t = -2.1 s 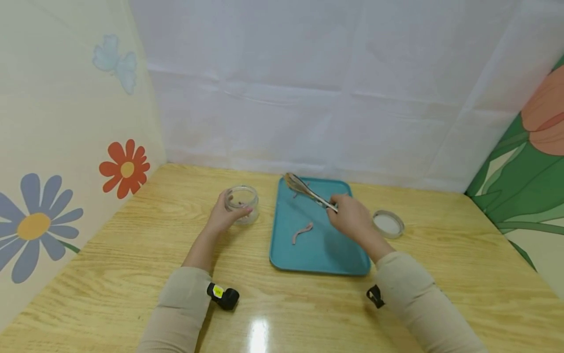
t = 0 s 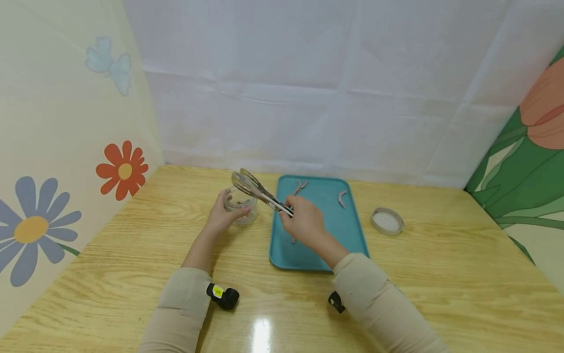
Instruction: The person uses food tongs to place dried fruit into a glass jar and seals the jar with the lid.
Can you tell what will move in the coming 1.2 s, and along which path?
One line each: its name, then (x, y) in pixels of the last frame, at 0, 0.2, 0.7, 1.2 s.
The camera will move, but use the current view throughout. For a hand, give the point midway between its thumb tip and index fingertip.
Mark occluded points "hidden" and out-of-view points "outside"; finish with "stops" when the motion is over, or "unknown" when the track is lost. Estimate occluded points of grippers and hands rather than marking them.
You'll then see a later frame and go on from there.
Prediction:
metal food tongs: (262, 193) (262, 193) (264, 190) (273, 184)
right hand: (273, 213) (273, 213) (274, 208) (284, 202)

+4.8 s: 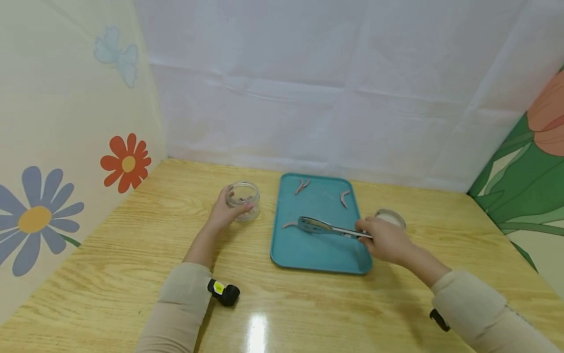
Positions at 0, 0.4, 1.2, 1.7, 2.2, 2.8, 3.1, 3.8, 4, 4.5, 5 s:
metal food tongs: (334, 229) (340, 221) (327, 190) (299, 181) (281, 185) (270, 196) (270, 198) (270, 198) (271, 197) (273, 195) (284, 186)
wavy pink dried fruit strip: (293, 225) (299, 211) (296, 169) (265, 156) (247, 160) (237, 173) (239, 184) hidden hidden hidden hidden
right hand: (348, 240) (352, 235) (337, 209) (310, 203) (291, 206) (280, 214) (280, 217) (280, 218) (281, 218) (283, 216) (294, 205)

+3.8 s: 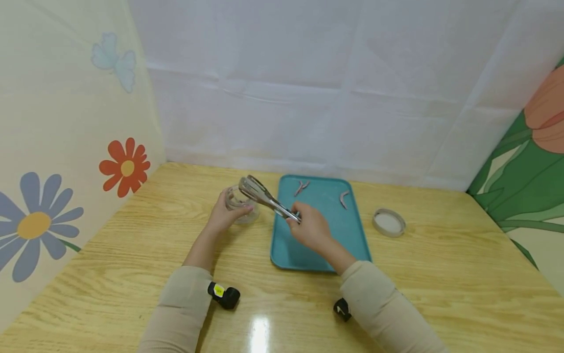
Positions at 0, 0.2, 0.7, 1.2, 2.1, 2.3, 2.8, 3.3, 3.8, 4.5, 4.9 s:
metal food tongs: (269, 200) (270, 199) (271, 197) (282, 188) (314, 181) (314, 185) (309, 193) (310, 195) (313, 195) (320, 199) (322, 198)
right hand: (279, 220) (280, 220) (281, 217) (292, 207) (319, 198) (320, 203) (318, 211) (320, 212) (321, 208) (329, 206) (331, 213)

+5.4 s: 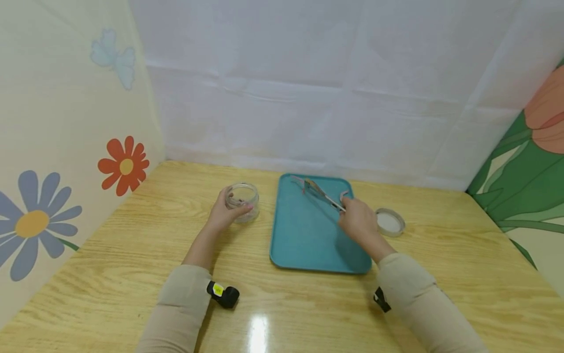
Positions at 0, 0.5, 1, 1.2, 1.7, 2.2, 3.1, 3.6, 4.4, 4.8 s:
metal food tongs: (324, 196) (325, 188) (318, 185) (310, 185) (291, 195) (284, 206) (282, 206) (278, 202) (309, 184) (321, 190)
thin pink dried fruit strip: (298, 178) (296, 166) (283, 158) (272, 157) (250, 170) (243, 186) (244, 191) hidden hidden hidden
right hand: (331, 209) (332, 206) (325, 203) (318, 205) (303, 215) (296, 225) (294, 225) (288, 220) (315, 202) (327, 207)

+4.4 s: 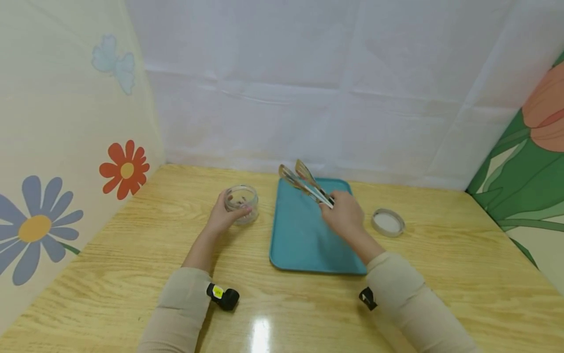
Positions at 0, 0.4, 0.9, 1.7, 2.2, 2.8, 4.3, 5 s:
metal food tongs: (308, 185) (319, 191) (319, 192) (314, 195) (312, 197) (314, 199) (278, 188) (264, 195)
pink dried fruit strip: (304, 188) (304, 188) (304, 188) (304, 188) (299, 189) (295, 191) (250, 168) (235, 177)
right hand: (314, 203) (326, 208) (328, 209) (321, 209) (318, 210) (321, 214) (289, 209) (275, 215)

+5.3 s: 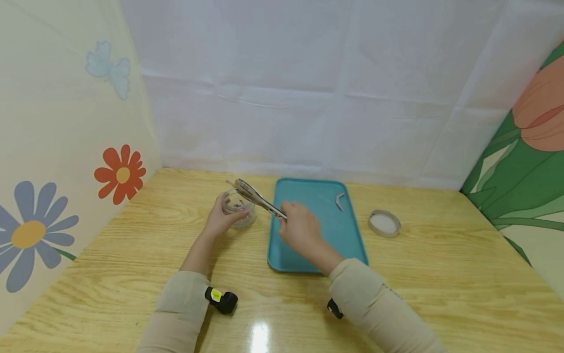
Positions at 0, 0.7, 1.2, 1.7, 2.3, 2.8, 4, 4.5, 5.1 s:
metal food tongs: (261, 200) (261, 202) (262, 199) (269, 192) (291, 182) (321, 177) (348, 204) stops
pink dried fruit strip: (232, 183) (234, 199) stops
right hand: (272, 220) (272, 221) (273, 218) (280, 209) (299, 198) (327, 195) (360, 221) stops

